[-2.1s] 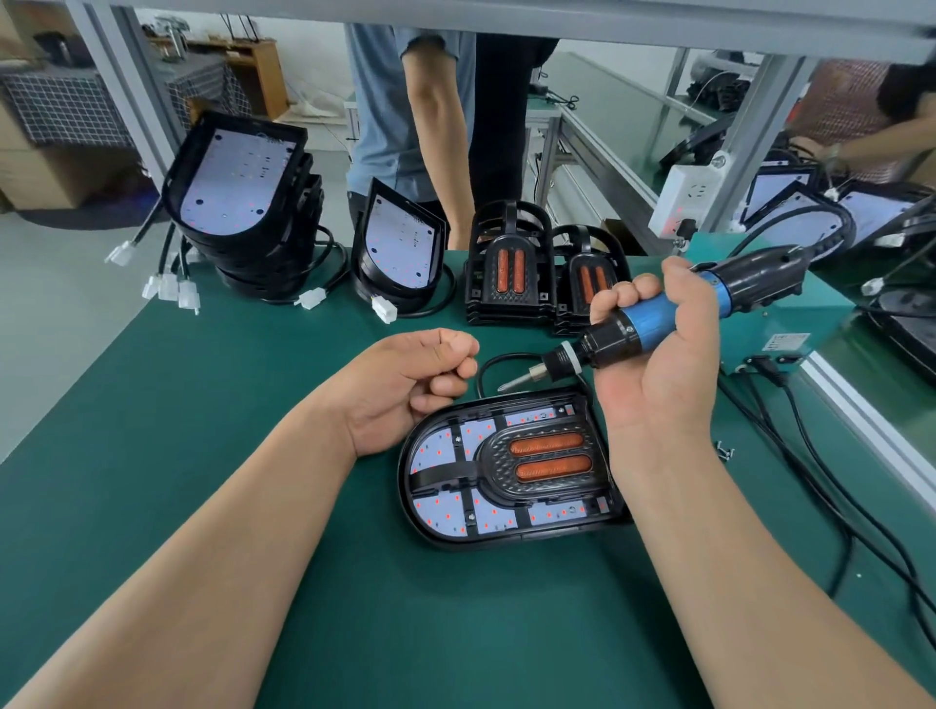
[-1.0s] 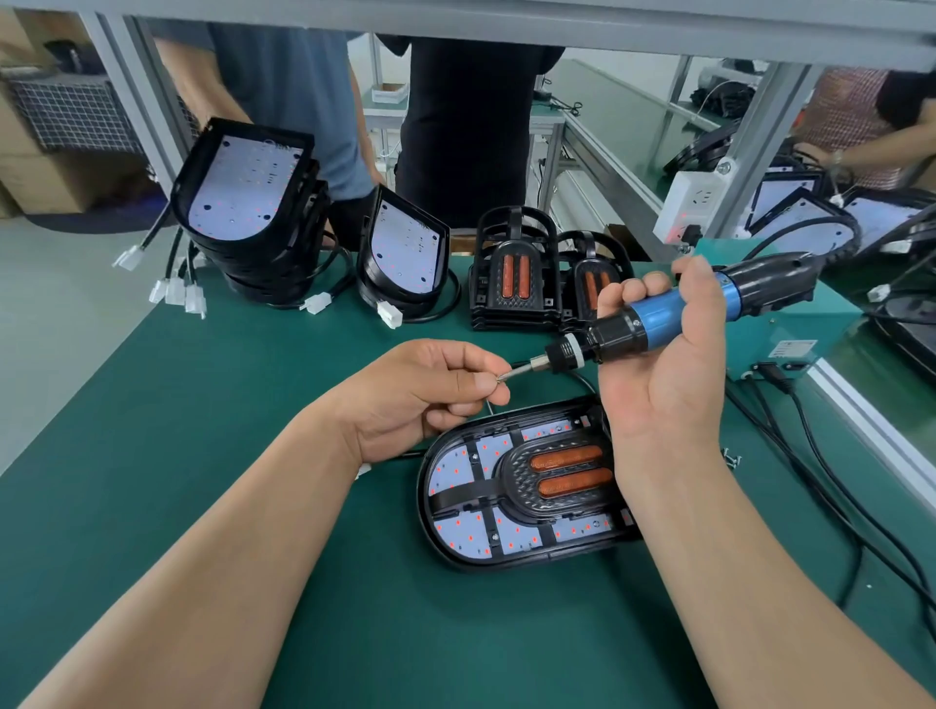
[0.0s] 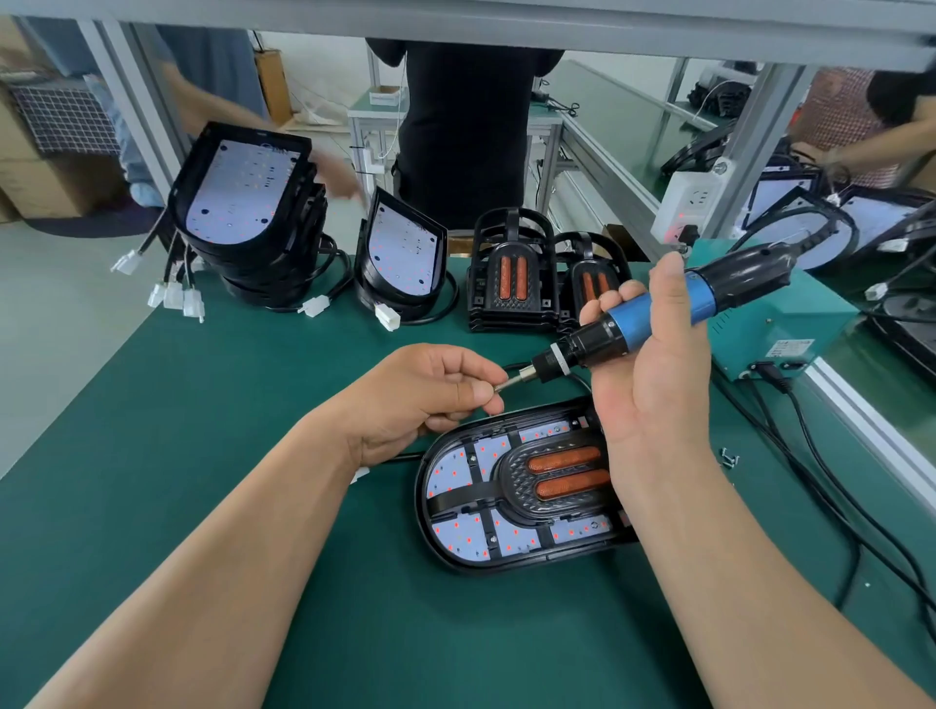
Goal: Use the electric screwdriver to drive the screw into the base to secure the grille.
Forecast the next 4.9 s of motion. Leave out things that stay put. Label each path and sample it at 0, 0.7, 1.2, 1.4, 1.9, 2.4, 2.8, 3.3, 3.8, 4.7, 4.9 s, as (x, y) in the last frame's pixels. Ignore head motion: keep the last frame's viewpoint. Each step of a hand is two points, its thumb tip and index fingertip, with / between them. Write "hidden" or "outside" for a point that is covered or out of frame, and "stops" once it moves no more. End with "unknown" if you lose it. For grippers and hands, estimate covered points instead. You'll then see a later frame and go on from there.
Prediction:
blue and black electric screwdriver: (638, 319) (677, 318) (688, 311) (692, 312) (689, 318) (670, 330) (656, 335) (653, 331) (657, 330) (802, 315) (817, 345)
assembled black lamp with grille: (526, 485) (529, 484) (479, 447) (478, 447) (471, 439) stops
left hand: (485, 396)/(496, 384) (489, 442)/(498, 431) (448, 404)/(464, 393) (460, 408)/(459, 393) (450, 398)/(453, 387) stops
right hand: (658, 259)/(644, 278) (700, 258)/(679, 278) (692, 254)/(681, 263) (695, 253)/(682, 251) (668, 270)/(664, 250) (654, 277)/(635, 261) (622, 292)/(619, 267) (612, 311)/(601, 295) (621, 302)/(595, 280) (793, 265)/(757, 281) (783, 295)/(772, 314)

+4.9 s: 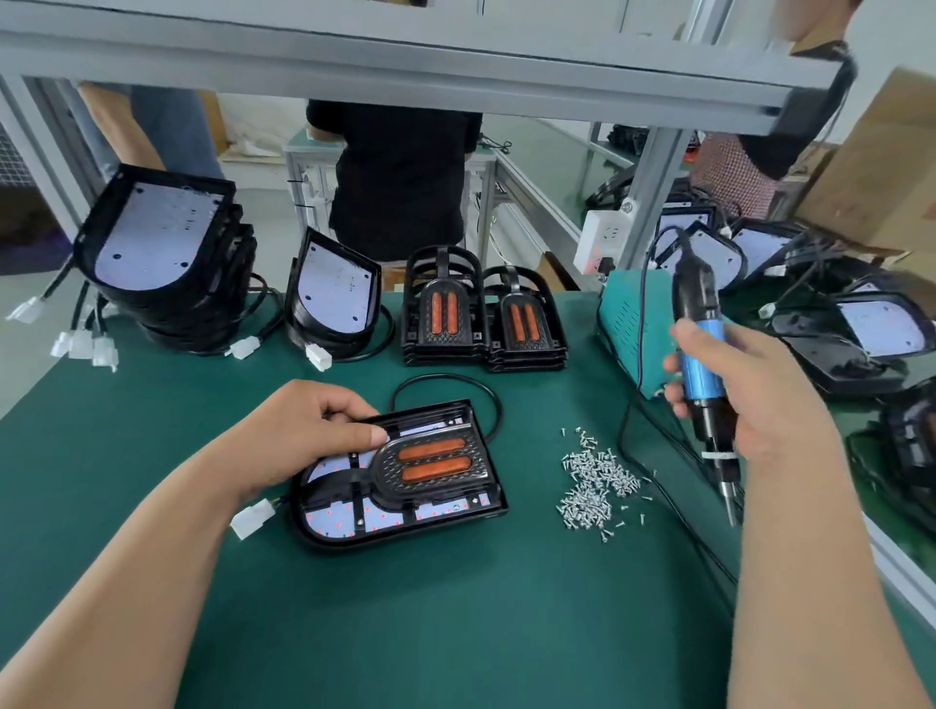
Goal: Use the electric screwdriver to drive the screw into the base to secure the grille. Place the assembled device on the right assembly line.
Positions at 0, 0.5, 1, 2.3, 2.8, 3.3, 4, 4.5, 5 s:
blue and black electric screwdriver: (702, 368) (655, 390) (640, 403) (647, 413) stops
assembled black lamp with grille: (398, 474) (395, 473) (400, 476) (424, 398) (427, 389) (526, 375) (857, 305) outside outside
left hand: (384, 435)/(380, 429) (384, 434)/(377, 426) (387, 433)/(383, 425) (384, 355)/(400, 407) (375, 353)/(372, 410) (361, 369)/(383, 397) stops
right hand: (676, 323)/(671, 339) (623, 399)/(658, 413) (616, 417)/(659, 410) (509, 358)/(489, 374) (454, 392)/(449, 380) (564, 359)/(539, 344) (894, 336)/(881, 323) outside outside

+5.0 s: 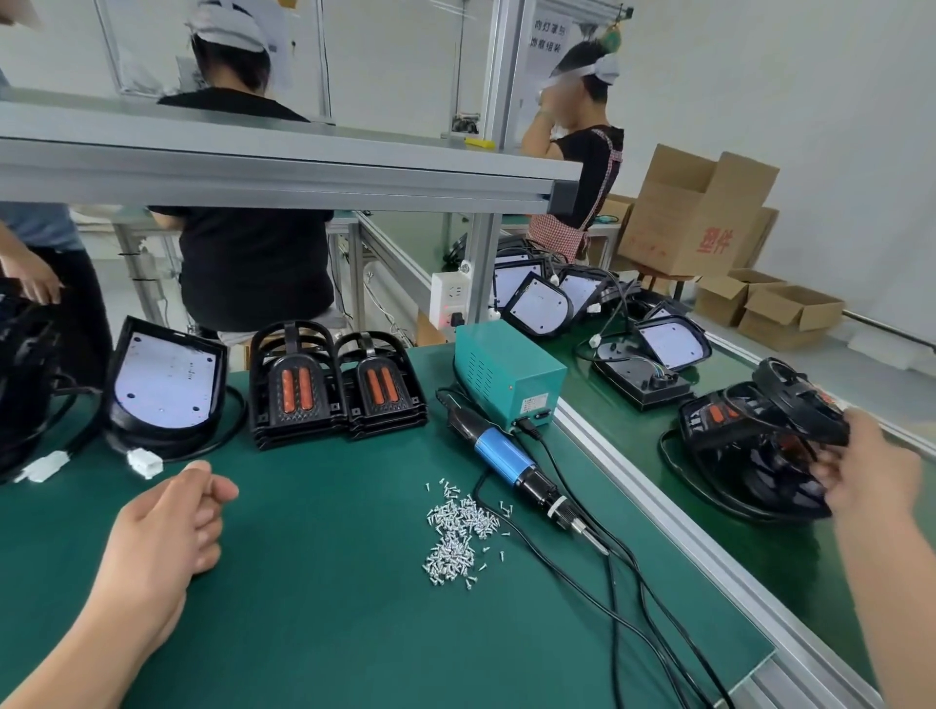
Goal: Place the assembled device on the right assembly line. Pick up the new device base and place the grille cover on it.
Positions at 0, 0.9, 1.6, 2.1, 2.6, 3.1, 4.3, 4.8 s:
assembled black lamp with grille: (799, 401) (712, 423) hidden hidden hidden hidden hidden hidden
black lamp base with white LED board: (9, 348) (9, 348) (9, 348) (9, 348) outside outside (166, 371) (330, 392)
left hand: (199, 466)/(227, 493) (202, 470)/(230, 496) (176, 484)/(205, 485) (165, 500)/(184, 474) (166, 521)/(172, 482) (165, 517)/(166, 485) (52, 470)/(117, 461) outside/(12, 473)
right hand: (855, 409)/(847, 435) (745, 377)/(734, 363) (397, 418)/(387, 427) (121, 406)/(132, 425) outside/(1, 369) (8, 343)/(27, 346) (215, 388)/(232, 413) (345, 423)/(337, 444)

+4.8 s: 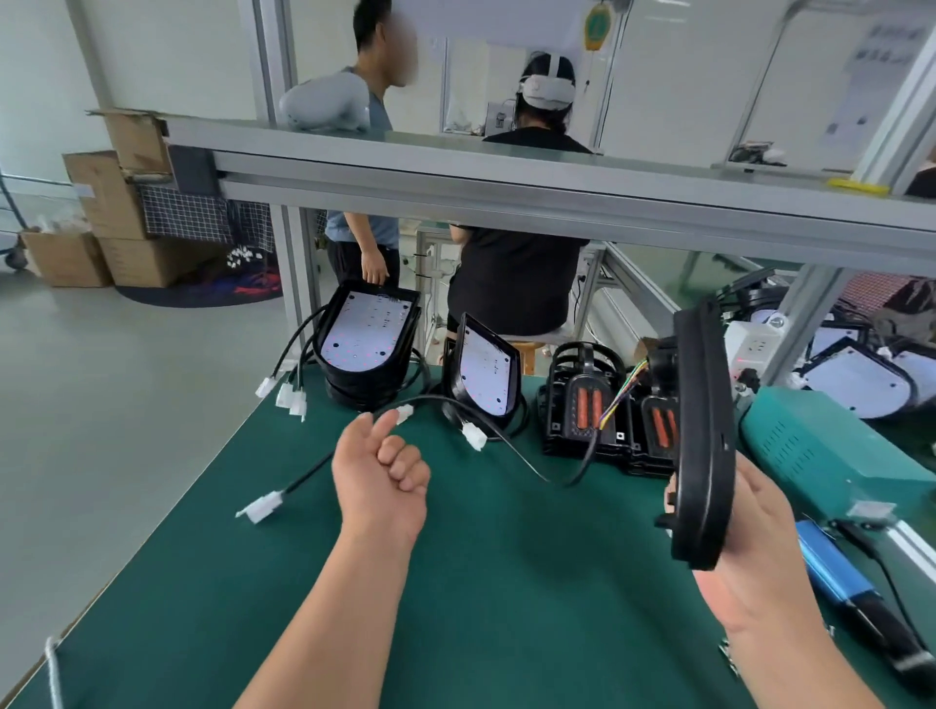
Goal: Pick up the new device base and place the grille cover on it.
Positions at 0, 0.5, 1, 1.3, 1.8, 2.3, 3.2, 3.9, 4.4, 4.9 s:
black lamp base with white LED board: (702, 436) (675, 468) (601, 531) (581, 539) (559, 554) (584, 587) (588, 589) (589, 605) (590, 598) (600, 610)
black grille cover with orange strips: (588, 405) (588, 405) (588, 405) (588, 405) (588, 405) (589, 398) (582, 390) (614, 534) (601, 588) (613, 604)
left hand: (372, 421)/(399, 414) (392, 403)/(412, 414) (501, 492)/(497, 504) (508, 493)/(477, 504) (514, 512)/(512, 507) (539, 511)/(545, 520) (544, 513)/(554, 518) (521, 464)/(525, 522) (555, 521)/(530, 546) (555, 537)/(545, 543)
right hand: (684, 466)/(686, 487) (698, 504)/(728, 536) (614, 582)/(618, 596) (595, 595)/(585, 604) (599, 604)/(591, 636) (584, 404)/(617, 403) (570, 406)/(611, 384) (658, 565)/(618, 486) (643, 613)/(592, 533) (682, 561)/(665, 523)

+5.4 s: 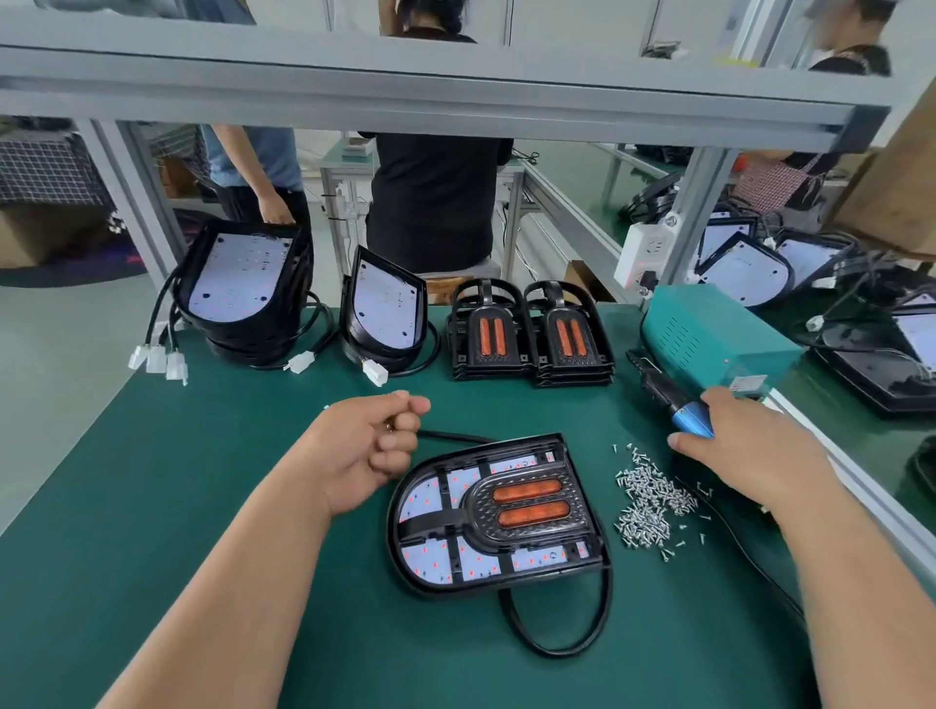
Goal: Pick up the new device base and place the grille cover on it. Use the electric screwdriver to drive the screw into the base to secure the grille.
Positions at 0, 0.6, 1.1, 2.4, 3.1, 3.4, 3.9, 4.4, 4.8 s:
blue and black electric screwdriver: (693, 418) (714, 368) (672, 358) (597, 361) (593, 350) (590, 351) (592, 354) stops
left hand: (410, 402)/(427, 411) (394, 409)/(408, 387) (418, 382)/(435, 396) (458, 419)/(465, 423) (463, 424)/(471, 425) (461, 426)/(472, 427) (458, 431)/(469, 425) (463, 435)/(471, 421) (465, 437)/(474, 423)
right hand: (670, 433)/(713, 423) (698, 352)/(688, 350) (647, 324)/(640, 340) (586, 322)/(588, 331) (598, 307)/(595, 314) (596, 310)/(594, 316) (594, 313)/(596, 318) stops

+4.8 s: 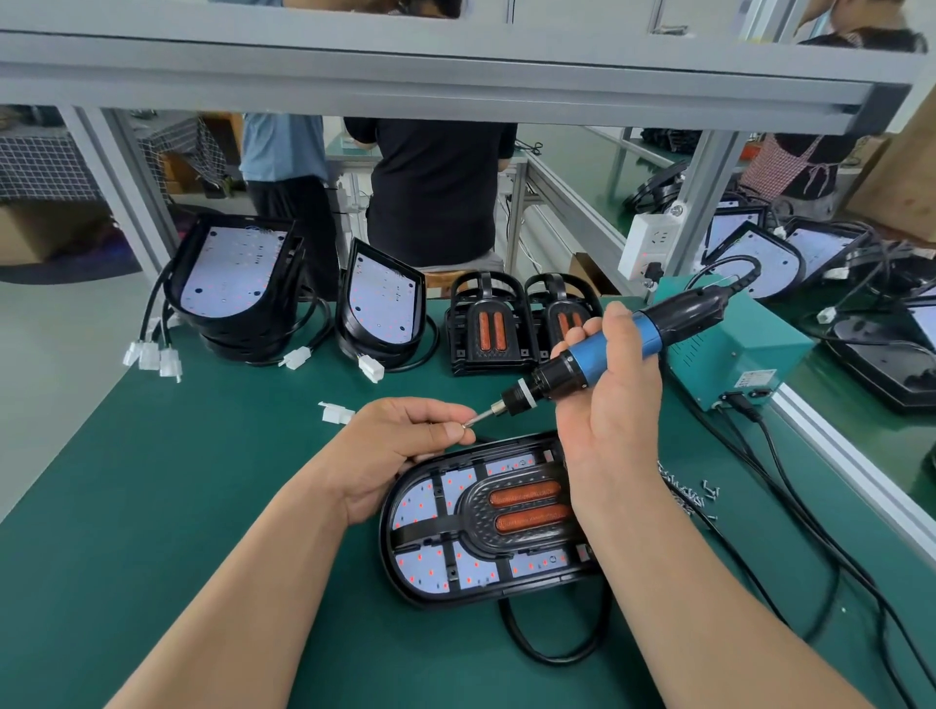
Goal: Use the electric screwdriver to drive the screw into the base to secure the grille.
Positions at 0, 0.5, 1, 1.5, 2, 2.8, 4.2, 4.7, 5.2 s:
blue and black electric screwdriver: (595, 354) (596, 357) (645, 357) (685, 344) (670, 346) (631, 343) (644, 363) (628, 369) (627, 371)
black lamp base with white LED board: (491, 522) (491, 522) (493, 521) (493, 518) (495, 515) (498, 515) (508, 547) stops
left hand: (462, 435)/(472, 421) (464, 441)/(476, 428) (475, 435)/(476, 447) (479, 455)/(481, 454) (479, 453)/(479, 456) (480, 453)/(476, 461) (445, 443)/(472, 444) (460, 408)/(467, 434) (456, 439)/(480, 435)
right hand: (600, 311)/(602, 317) (605, 311)/(596, 321) (649, 311)/(647, 322) (686, 295)/(686, 299) (667, 298)/(667, 293) (593, 314)/(599, 293) (643, 316)/(642, 315) (623, 320)/(623, 321) (621, 320)/(623, 321)

